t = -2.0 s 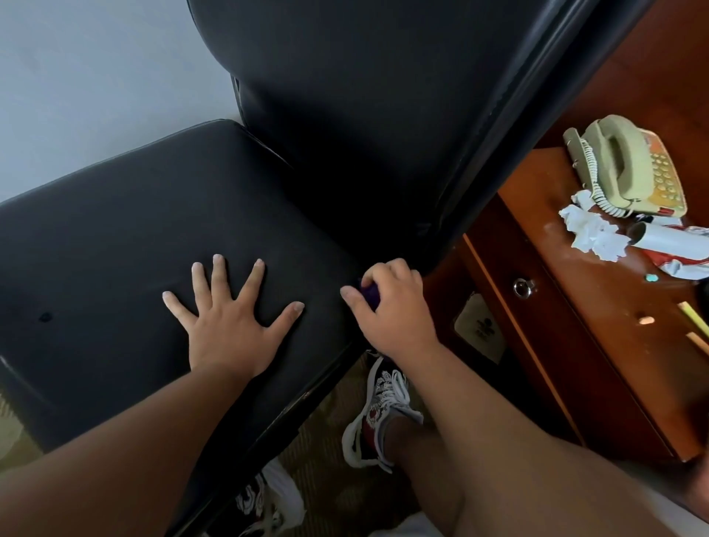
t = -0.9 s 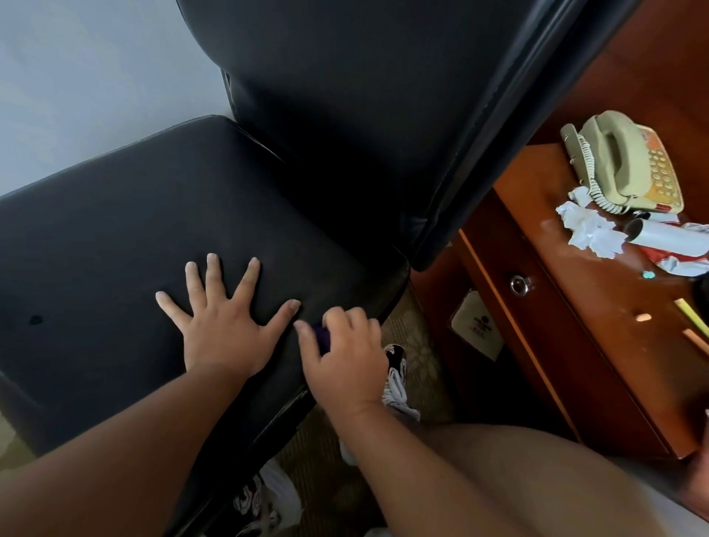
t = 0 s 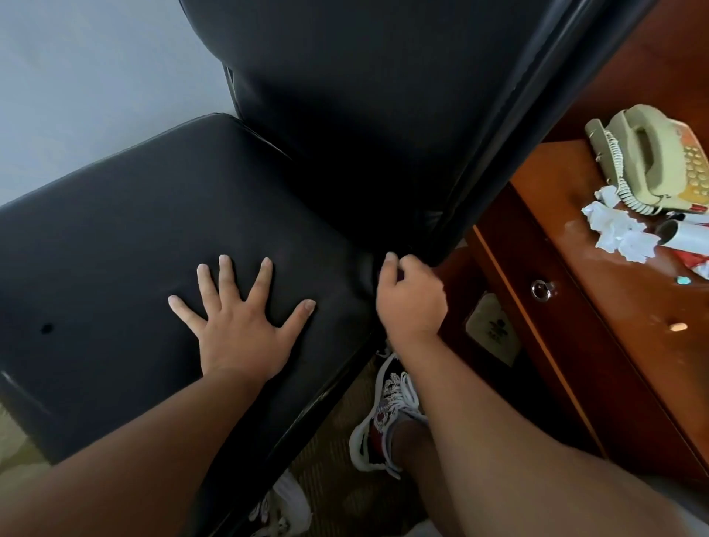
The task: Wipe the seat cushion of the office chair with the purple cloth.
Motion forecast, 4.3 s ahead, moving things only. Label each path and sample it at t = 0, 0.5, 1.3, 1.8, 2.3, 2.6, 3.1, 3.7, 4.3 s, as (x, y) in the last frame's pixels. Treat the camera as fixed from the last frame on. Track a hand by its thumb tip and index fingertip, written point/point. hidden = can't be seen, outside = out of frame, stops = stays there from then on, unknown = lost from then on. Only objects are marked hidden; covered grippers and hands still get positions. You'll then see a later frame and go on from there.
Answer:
purple cloth: (399, 269) (425, 264) (407, 257) (327, 365) (374, 320) (362, 342) (291, 402) (261, 418) (342, 346)
black leather office chair: (211, 241) (211, 241) (211, 241) (211, 241) (211, 241) (211, 241) (226, 259) (227, 262) (232, 259)
left hand: (308, 298)/(264, 257) (304, 304)/(262, 261) (307, 298)/(264, 258) (309, 297)/(264, 255) (268, 385)/(278, 333) (244, 420)/(258, 368) (232, 428)/(251, 370) (235, 422)/(254, 369) (239, 422)/(256, 372)
right hand: (394, 255)/(399, 283) (411, 250)/(425, 256) (401, 260)/(409, 250) (318, 364)/(322, 359) (371, 322)/(371, 305) (359, 342)/(359, 327) (299, 399)/(297, 389) (252, 428)/(269, 404) (341, 347)/(337, 335)

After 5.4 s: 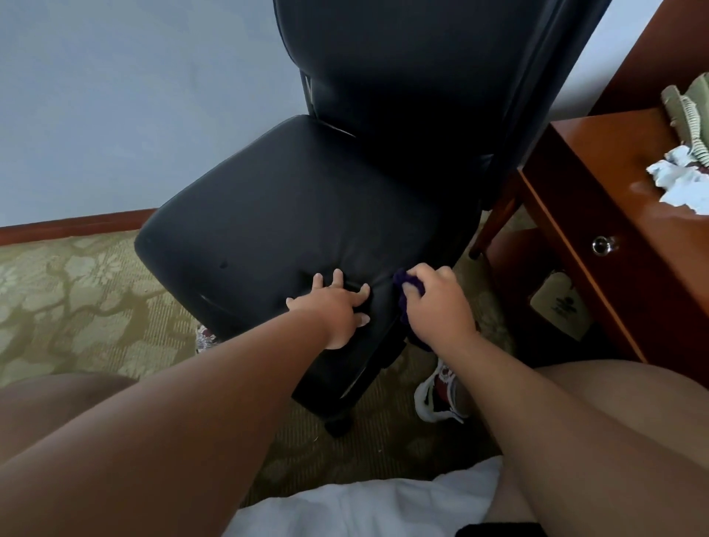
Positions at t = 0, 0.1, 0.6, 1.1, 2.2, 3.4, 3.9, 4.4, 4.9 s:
purple cloth: (407, 289) (407, 299) (422, 313) (452, 338) (455, 329) (464, 274) (462, 321) (442, 287) (495, 282)
left hand: (362, 315)/(368, 283) (368, 312)/(372, 281) (394, 300)/(390, 266) (405, 308)/(407, 272) (405, 308)/(409, 270) (424, 296)/(425, 255) (416, 291)/(418, 254) (428, 275)/(429, 243) (428, 273)/(430, 239)
right hand: (407, 279)/(406, 275) (400, 291)/(404, 285) (417, 311)/(415, 305) (455, 320)/(451, 321) (470, 317)/(464, 319) (467, 273)/(464, 267) (499, 309)/(498, 305) (444, 285)/(446, 275) (496, 280)/(506, 275)

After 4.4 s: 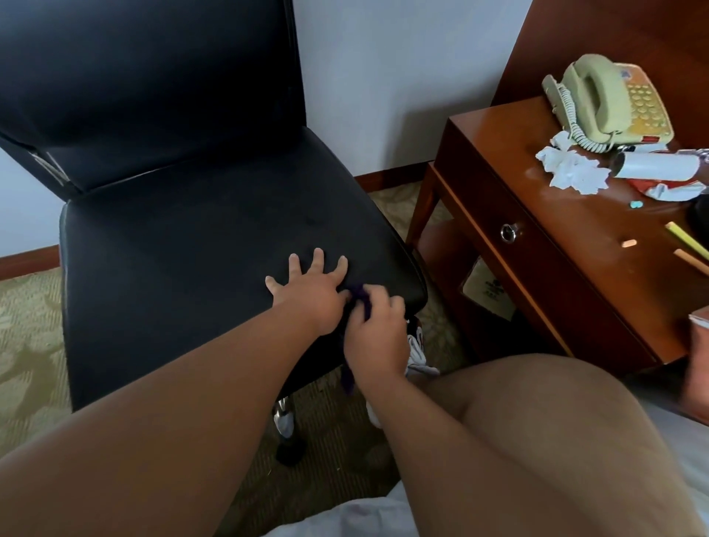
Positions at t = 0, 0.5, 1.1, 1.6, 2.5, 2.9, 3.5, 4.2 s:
purple cloth: (360, 300) (414, 284) (387, 279) (318, 314) (304, 322) (338, 301) (313, 314) (243, 384)
left hand: (346, 288)/(344, 254) (346, 286)/(344, 249) (283, 287)/(288, 257) (283, 302)/(286, 270) (278, 305)/(283, 273) (289, 298)/(291, 267) (281, 301)/(284, 265) (244, 315)/(249, 281)
right hand: (362, 297)/(363, 286) (414, 283)/(424, 276) (393, 264)/(396, 256) (326, 315)/(317, 295) (310, 322)/(303, 301) (339, 307)/(341, 285) (313, 315)/(304, 299) (251, 390)/(235, 364)

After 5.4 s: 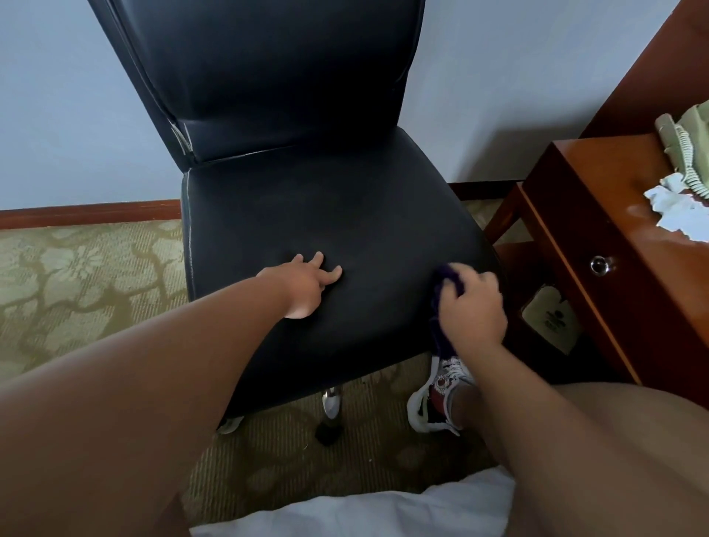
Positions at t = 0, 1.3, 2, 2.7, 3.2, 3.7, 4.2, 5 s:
purple cloth: (443, 290) (360, 319) (464, 288) (439, 282) (374, 321) (396, 303) (399, 331) (380, 324)
black leather office chair: (327, 233) (331, 232) (339, 235) (340, 236) (342, 240) (342, 243) (341, 245) (343, 237)
left hand: (306, 288)/(340, 266) (312, 294)/(345, 265) (369, 294)/(361, 260) (352, 297)/(373, 271) (359, 297)/(376, 263) (346, 330)/(363, 292) (351, 332)/(365, 291) (341, 312)/(381, 285)
right hand: (451, 277)/(450, 263) (364, 325)/(363, 304) (467, 287)/(468, 272) (440, 277)/(439, 267) (369, 322)/(364, 300) (393, 305)/(398, 287) (396, 328)/(400, 308) (371, 330)/(385, 304)

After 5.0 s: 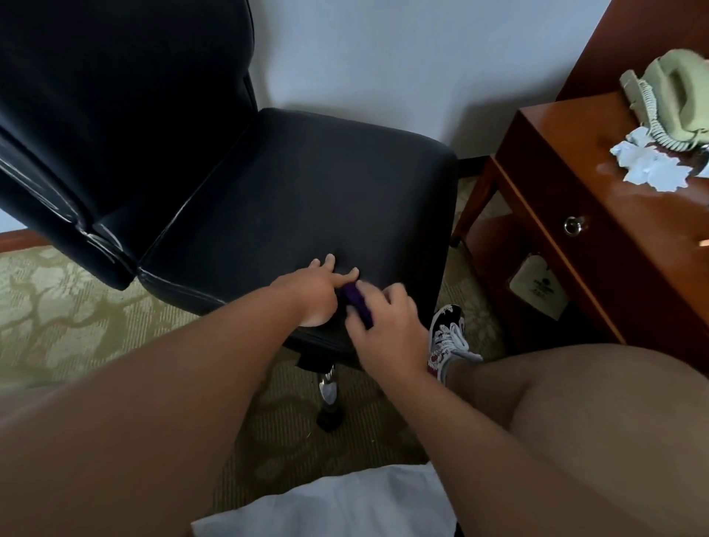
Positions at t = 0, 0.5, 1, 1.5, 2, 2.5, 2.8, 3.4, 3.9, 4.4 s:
purple cloth: (357, 302) (414, 267) (438, 306) (434, 293) (443, 287) (425, 302) (455, 274) (438, 265) (461, 261) (442, 256)
black leather office chair: (314, 221) (319, 213) (324, 211) (320, 214) (322, 213) (325, 210) (321, 209) stops
left hand: (319, 295)/(357, 265) (339, 272)/(376, 250) (361, 276)/(376, 250) (365, 281)/(379, 251) (375, 273)/(388, 248) (393, 259)/(398, 235) (389, 261)/(399, 241) (390, 263)/(403, 237) (380, 266)/(397, 248) (384, 266)/(397, 242)
right hand: (349, 308)/(361, 283) (409, 261)/(423, 248) (462, 265)/(468, 265) (444, 271)/(455, 261) (462, 261)/(475, 252) (448, 288)/(459, 289) (464, 263)/(480, 259) (429, 259)/(441, 247) (476, 240)/(486, 233) (436, 250)/(449, 237)

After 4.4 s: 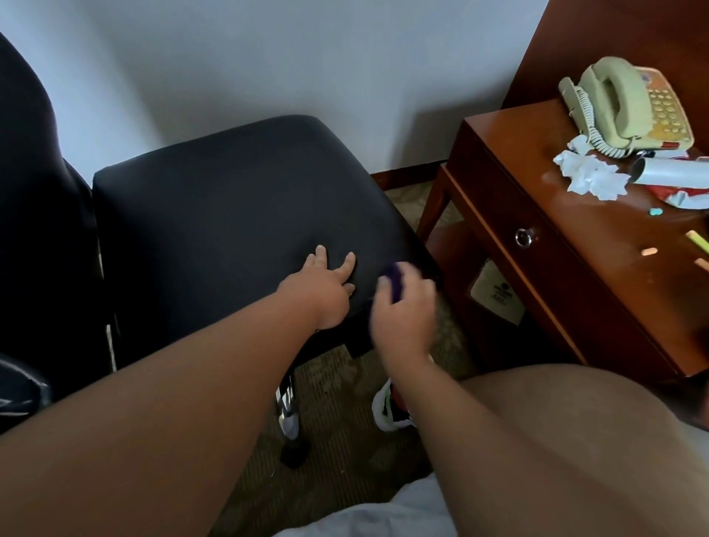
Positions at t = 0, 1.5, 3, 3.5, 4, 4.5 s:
purple cloth: (392, 282) (410, 293) (360, 334) (341, 292) (380, 278) (326, 317)
left hand: (333, 295)/(347, 266) (341, 292)/(345, 254) (342, 274)/(348, 242) (296, 295)/(276, 259) (292, 296)/(275, 261) (289, 299)/(273, 263)
right hand: (385, 277)/(399, 261) (435, 267)/(446, 261) (397, 304)/(395, 318) (339, 296)/(348, 286) (379, 285)/(387, 272) (323, 315)/(329, 305)

